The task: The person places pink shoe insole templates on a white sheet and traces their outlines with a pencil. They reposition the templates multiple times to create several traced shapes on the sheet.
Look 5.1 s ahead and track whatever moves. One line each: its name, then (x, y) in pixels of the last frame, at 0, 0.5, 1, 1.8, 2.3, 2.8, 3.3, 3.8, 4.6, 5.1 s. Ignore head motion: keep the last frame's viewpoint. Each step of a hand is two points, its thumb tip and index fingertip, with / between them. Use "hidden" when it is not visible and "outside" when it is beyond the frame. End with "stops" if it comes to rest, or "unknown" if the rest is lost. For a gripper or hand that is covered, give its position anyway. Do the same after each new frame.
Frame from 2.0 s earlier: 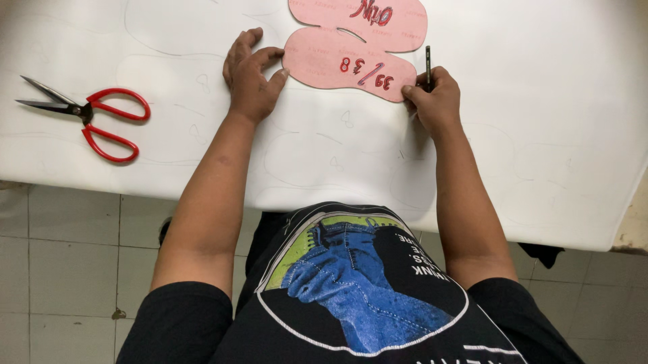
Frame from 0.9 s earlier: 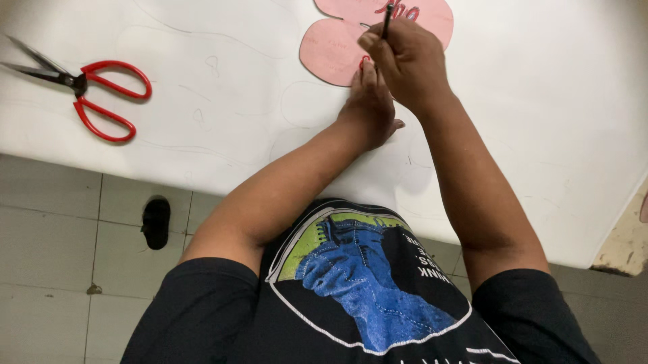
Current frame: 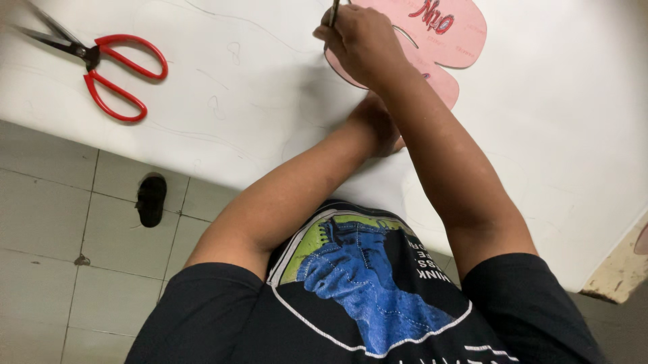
pink joined insole template marked 39/38: (407, 42) (410, 37) (406, 39) (401, 43) (399, 44) (408, 45) (410, 42) (410, 44) (399, 62) (533, 131)
dark pencil: (333, 16) outside outside (473, 80) (432, 111) (459, 82) (436, 37) (434, 36) (426, 106) (573, 202)
left hand: (408, 139)/(419, 96) (405, 145)/(405, 89) (403, 143)/(409, 86) (397, 136)/(408, 90) (418, 54)/(399, 75) (404, 83)/(408, 76) (404, 90)/(413, 85) (403, 94)/(409, 85) (380, 85)/(387, 53) (378, 81)/(382, 49)
right hand: (321, 32)/(335, 33) outside outside (463, 74)/(460, 75) (417, 107)/(422, 104) (434, 73)/(432, 73) (424, 32)/(422, 29) (420, 32)/(422, 33) (421, 119)/(429, 119) (545, 194)/(556, 194)

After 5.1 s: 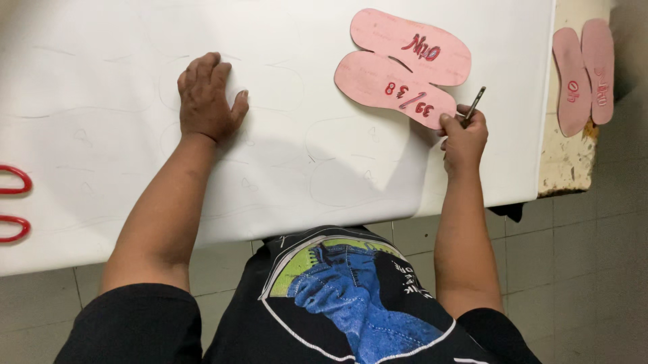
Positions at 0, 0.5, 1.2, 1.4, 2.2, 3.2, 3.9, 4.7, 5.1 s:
pink joined insole template marked 39/38: (403, 68) (362, 61) (361, 63) (362, 65) (368, 66) (366, 59) (373, 58) (373, 65) (369, 67)
dark pencil: (472, 108) (440, 73) (428, 78) (429, 79) (433, 78) (357, 70) (316, 61) outside (459, 28)
left hand: (242, 96)/(226, 68) (303, 108)/(288, 80) (309, 106)/(302, 85) (309, 107)/(303, 86) (312, 110)/(308, 91) (392, 139)/(375, 103) (391, 131)/(383, 107) (386, 134)/(387, 102) (382, 139)/(383, 103)
right hand: (445, 115)/(456, 109) (419, 90)/(425, 82) (412, 94)/(417, 90) (413, 95)/(418, 91) (419, 95)/(423, 90) (349, 85)/(352, 83) (309, 77)/(315, 74) (332, 0)/(337, 1) (447, 29)/(447, 32)

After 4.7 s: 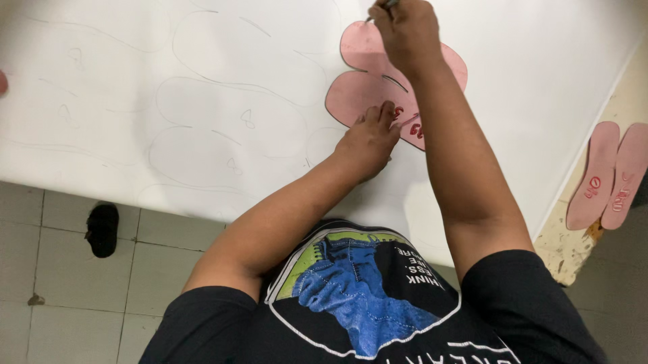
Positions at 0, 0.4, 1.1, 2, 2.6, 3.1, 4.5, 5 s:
pink joined insole template marked 39/38: (395, 85) (391, 86) (392, 86) (395, 87) (399, 89) (398, 88) (493, 121) (495, 125)
dark pencil: (383, 8) (490, 79) (466, 140) (437, 117) (433, 87) (467, 91) (549, 156) (548, 160)
left hand: (385, 154)/(396, 125) (380, 157)/(392, 124) (382, 153)/(389, 128) (379, 112)/(382, 110) (383, 123)/(385, 116) (381, 127)/(384, 116) (429, 151)/(431, 124) (434, 151)/(436, 132)
right hand: (376, 10)/(381, 12) (477, 76)/(477, 78) (452, 136)/(453, 137) (413, 110)/(411, 110) (418, 82)/(417, 85) (450, 98)/(445, 105) (521, 163)/(530, 158) (519, 165)/(527, 161)

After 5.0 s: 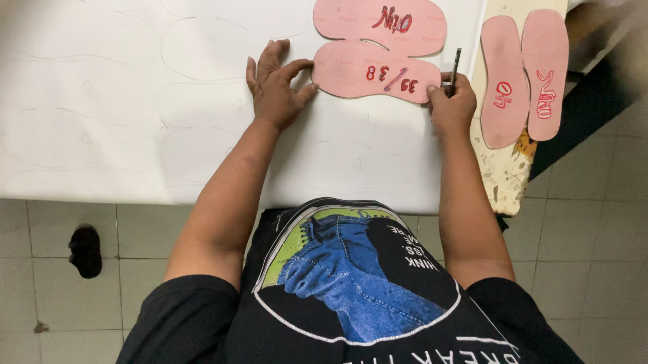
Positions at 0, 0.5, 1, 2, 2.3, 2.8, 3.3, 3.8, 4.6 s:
pink joined insole template marked 39/38: (379, 47) (386, 48) (404, 50) (415, 48) (417, 47) (417, 45) (417, 48) (422, 50) (422, 53)
dark pencil: (455, 72) (459, 74) (470, 76) (333, 144) (331, 144) (400, 74) (367, 75) (419, 23) outside
left hand: (317, 89)/(313, 69) (325, 89)/(321, 72) (341, 89)/(339, 75) (416, 126)/(416, 87) (419, 131)/(413, 83) (415, 133)/(414, 108) (417, 131)/(422, 119) (419, 137)/(421, 105) (415, 141)/(423, 106)
right hand: (430, 87)/(439, 80) (437, 89)/(444, 84) (455, 92)/(463, 92) (354, 128)/(352, 107) (330, 131)/(337, 133) (390, 82)/(394, 74) (362, 89)/(368, 84) (401, 28)/(408, 26) outside

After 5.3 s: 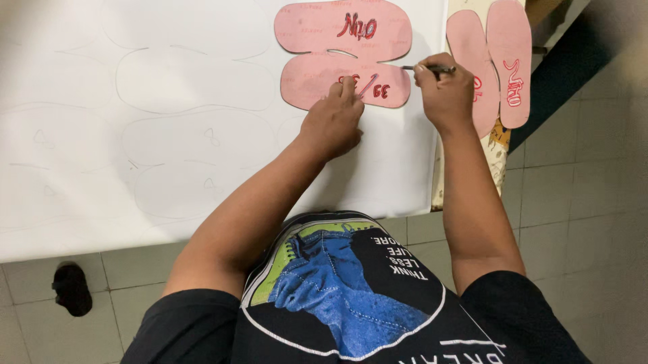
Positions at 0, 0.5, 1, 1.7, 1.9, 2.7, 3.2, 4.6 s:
pink joined insole template marked 39/38: (344, 56) (347, 56) (350, 55) (350, 53) (348, 51) (333, 59) (139, 104) (159, 99)
dark pencil: (428, 68) (381, 103) (405, 66) (392, 41) (361, 41) (408, 83) (395, 85) (387, 28)
left hand: (357, 134)/(352, 109) (351, 55)/(350, 82) (345, 97)/(353, 86) (346, 97)/(353, 89) (341, 97)/(353, 89) (286, 95)/(285, 85) (177, 147)/(162, 155) (198, 151)/(170, 161)
right hand: (418, 69)/(419, 69) (370, 103)/(375, 100) (387, 64)/(387, 67) (378, 35)/(383, 39) (357, 40)/(358, 44) (396, 89)/(397, 76) (373, 75)/(364, 79) (376, 19)/(369, 18)

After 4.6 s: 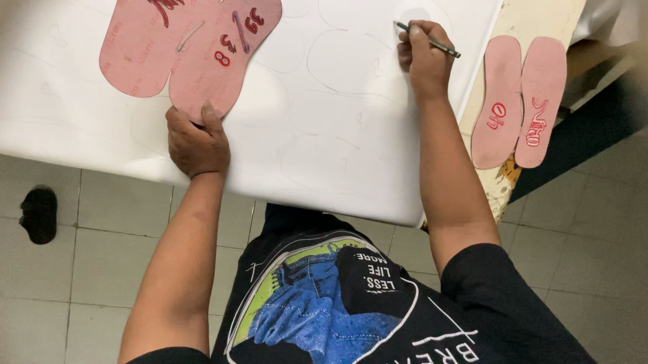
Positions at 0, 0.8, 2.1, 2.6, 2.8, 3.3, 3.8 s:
pink joined insole template marked 39/38: (187, 42) (185, 43) (56, 46) (58, 48) (62, 46) outside outside
dark pencil: (427, 39) (343, 71) outside outside outside outside outside
left hand: (209, 105)/(179, 107) (181, 106)/(181, 110) (38, 109)/(53, 115) (42, 111)/(56, 117) (45, 110)/(60, 114) outside outside
right hand: (419, 29)/(412, 27) (327, 64)/(319, 59) outside outside outside outside outside

